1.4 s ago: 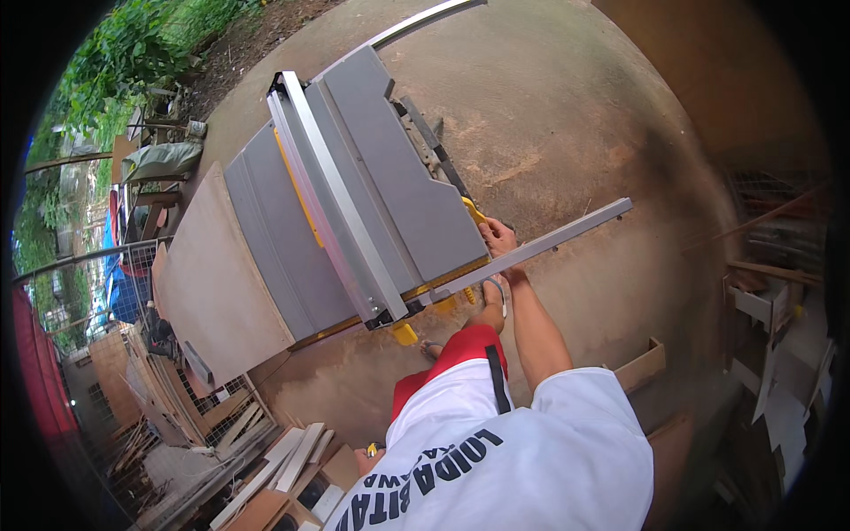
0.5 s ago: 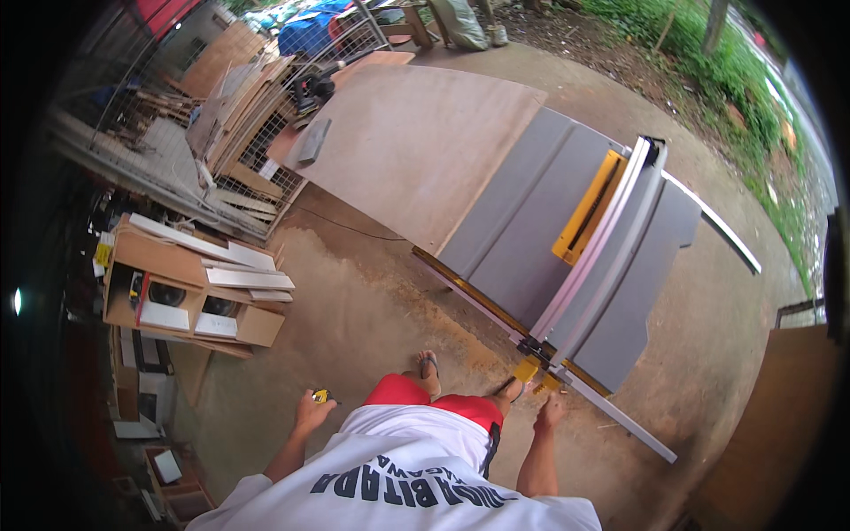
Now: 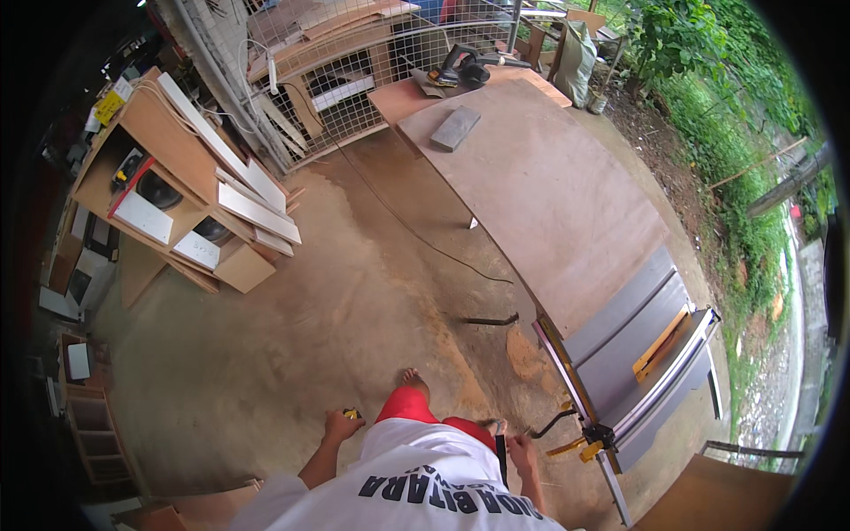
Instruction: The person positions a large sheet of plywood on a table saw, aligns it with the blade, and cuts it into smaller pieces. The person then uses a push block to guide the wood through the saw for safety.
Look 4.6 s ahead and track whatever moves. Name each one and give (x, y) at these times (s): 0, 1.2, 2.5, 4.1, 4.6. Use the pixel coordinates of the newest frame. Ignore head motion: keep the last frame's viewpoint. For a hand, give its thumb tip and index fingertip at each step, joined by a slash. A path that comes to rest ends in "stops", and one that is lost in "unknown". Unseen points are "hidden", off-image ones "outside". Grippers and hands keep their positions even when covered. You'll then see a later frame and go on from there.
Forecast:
large grey-brown plywood sheet: (551, 199) (551, 199) (532, 197) (509, 302) (512, 318)
yellow and black tape measure: (351, 414) (397, 99) (402, 86) stops
flat grey rectangular block: (456, 127) (450, 121) (397, 101) stops
left hand: (366, 422)/(345, 416) (401, 118)/(398, 103) (445, 127)/(436, 106) (409, 182)/(392, 159) (407, 208)/(393, 190)
right hand: (508, 438)/(508, 444) (429, 147)/(455, 134) (545, 297)/(562, 324) (488, 447)/(490, 459) (506, 471)/(498, 483)

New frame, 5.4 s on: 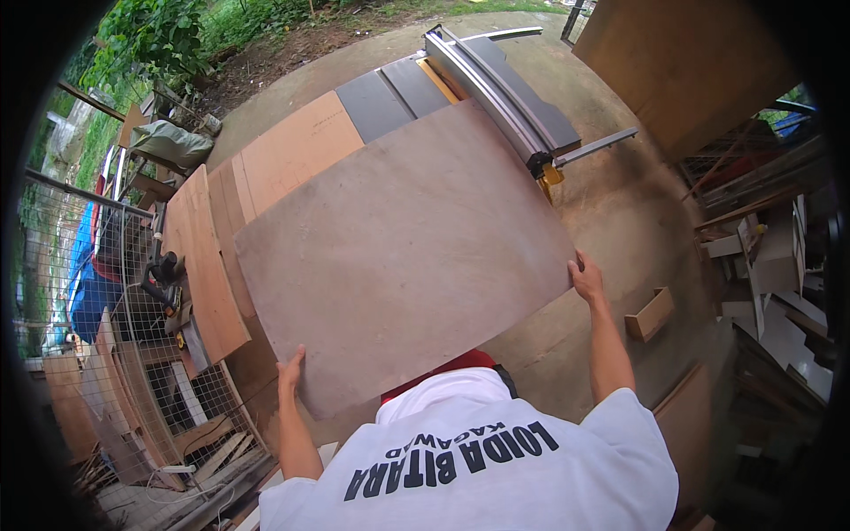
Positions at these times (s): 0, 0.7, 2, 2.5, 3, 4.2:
large grey-brown plywood sheet: (405, 252) (400, 252) (199, 229) (298, 100) (203, 411) (181, 426)
right hand: (570, 261)/(575, 248) (568, 237)/(578, 237) (585, 150)/(577, 161) (594, 204)/(615, 171) (508, 161)/(516, 152) (378, 426)/(361, 407)

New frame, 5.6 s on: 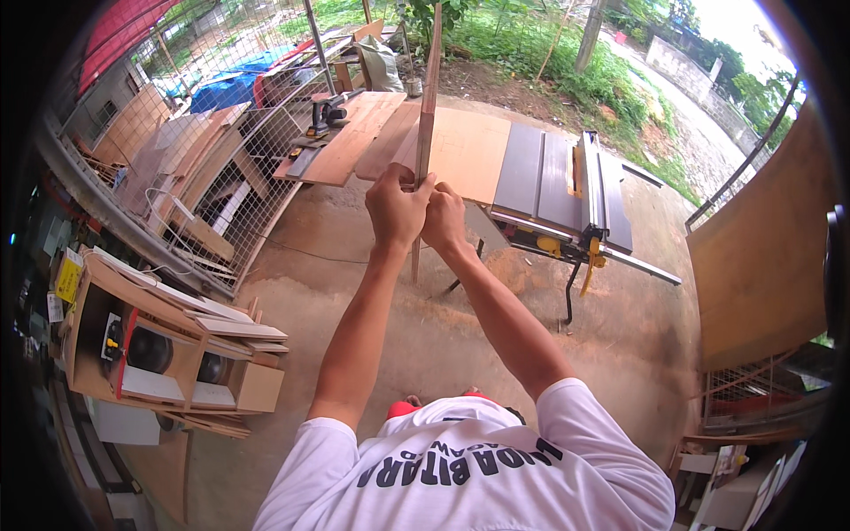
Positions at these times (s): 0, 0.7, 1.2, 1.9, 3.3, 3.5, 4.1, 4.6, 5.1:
large grey-brown plywood sheet: (428, 119) (458, 121) (480, 167) (430, 211) (459, 227) (459, 235) (456, 232) (439, 216) (414, 220)
left hand: (431, 175)/(411, 181) (382, 224)/(371, 238) (387, 216)/(393, 236) (339, 229)/(331, 253) (370, 244)/(375, 251) (374, 264)/(381, 270) (384, 272)/(394, 281) (376, 249)/(382, 257) (366, 262)/(369, 272)
right hand: (418, 206)/(416, 197) (445, 207)/(448, 201) (444, 234)/(451, 228) (462, 312)/(465, 304) (494, 329)/(515, 318) (505, 342)/(524, 331) (532, 309)/(545, 296) (588, 279)/(595, 281) (623, 261)/(620, 258)

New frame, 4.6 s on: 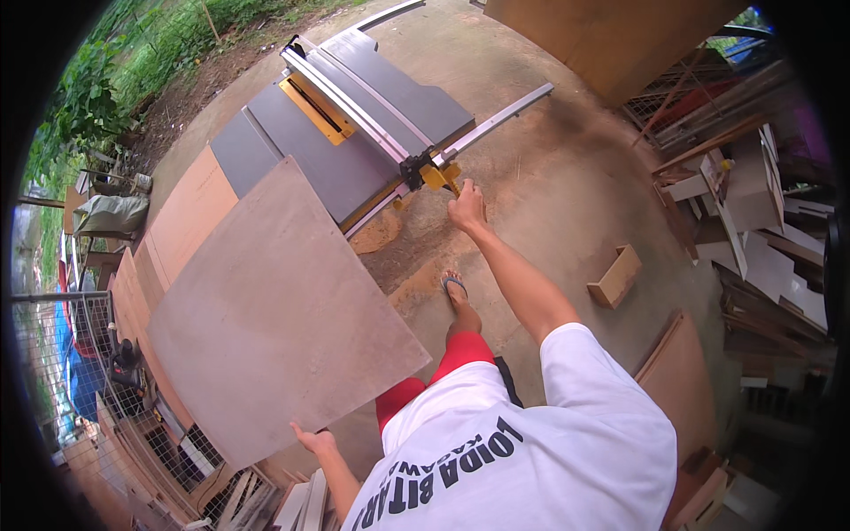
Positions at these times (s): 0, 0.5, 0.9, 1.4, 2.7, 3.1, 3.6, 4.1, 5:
large grey-brown plywood sheet: (272, 319) (264, 343) (277, 341) (279, 341) (270, 317) (268, 321) (265, 322) (280, 316) (251, 289)
left hand: (288, 422)/(296, 410) (298, 435)/(307, 428) (306, 439)/(313, 434) (304, 438)/(310, 433) (295, 411)/(304, 407) (297, 418)/(306, 412) (298, 419)/(306, 413) (291, 428)/(300, 419) (262, 390)/(276, 388)
right hand: (454, 196)/(462, 188) (464, 124)/(456, 122) (451, 129)/(444, 130) (459, 127)/(454, 129) (452, 171)/(463, 165) (456, 166)/(446, 182) (416, 236)/(413, 247) (398, 305)/(404, 298) (375, 283)/(377, 240)

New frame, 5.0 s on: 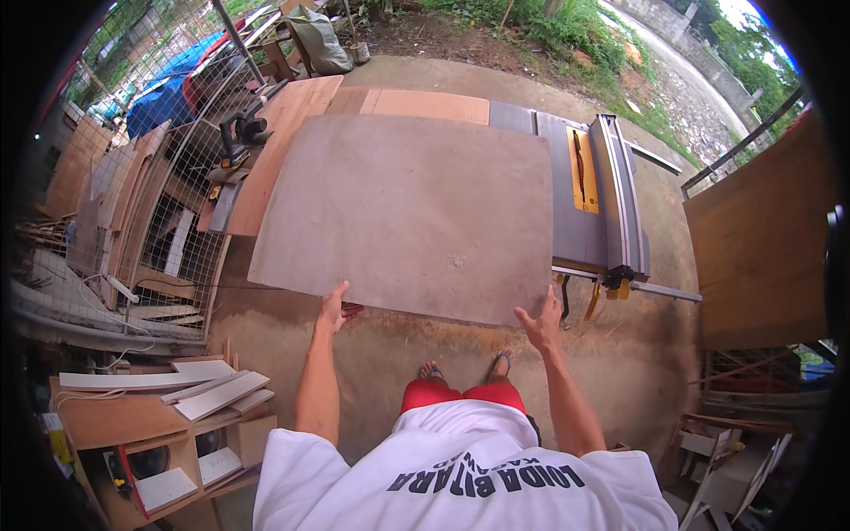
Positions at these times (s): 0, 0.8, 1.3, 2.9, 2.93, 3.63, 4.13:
left hand: (346, 279)/(349, 290) (340, 282)/(329, 298) (331, 281)/(316, 299) (314, 306)/(297, 310) (305, 306)/(288, 309) (222, 199)/(212, 198) (235, 194)/(224, 187)
right hand: (521, 309)/(550, 286) (531, 324)/(533, 321) (533, 317)/(531, 313) (500, 279)/(498, 274) (487, 275)/(485, 268) (392, 327)/(398, 323) (406, 452)/(406, 454)

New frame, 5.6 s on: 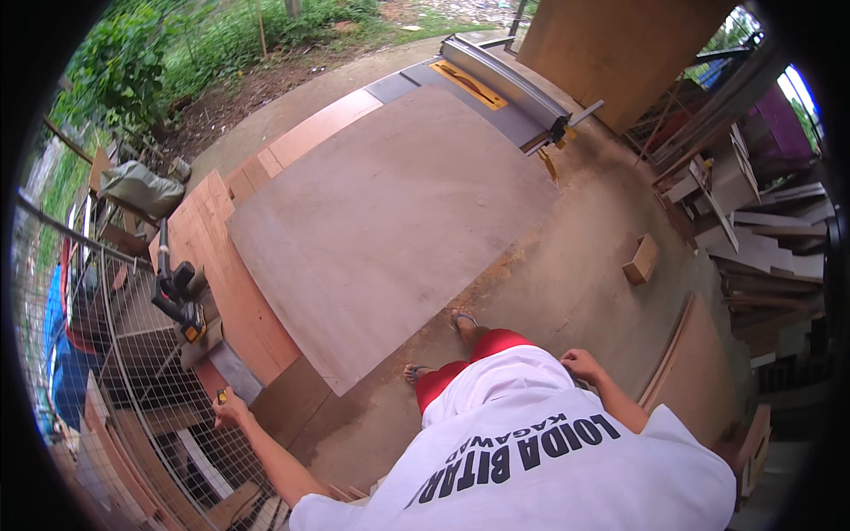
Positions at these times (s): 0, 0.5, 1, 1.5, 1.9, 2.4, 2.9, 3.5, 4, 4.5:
large grey-brown plywood sheet: (388, 219) (388, 219) (395, 211) (453, 234) (479, 230) (479, 231) (479, 226) (475, 222) (433, 234) (368, 208)
yellow and black tape measure: (223, 396) (220, 385) (232, 370) (232, 370) hidden hidden hidden hidden hidden hidden
left hand: (227, 387)/(216, 397) (234, 366)/(225, 383) (295, 338)/(281, 354) (380, 384)/(368, 394) (416, 375)/(395, 387) (416, 363)/(393, 381) (400, 354)/(378, 370) (401, 349)/(377, 366) (372, 356)/(337, 370) (438, 289)/(435, 243)
right hand: (560, 361)/(560, 362) (570, 360)/(569, 360) (521, 170)/(533, 175) (569, 187)/(575, 199) (592, 191)/(598, 202) (588, 189)/(592, 199) (586, 188)/(589, 199) (585, 188)/(588, 197) (556, 208)/(561, 217) (544, 195)/(543, 199)

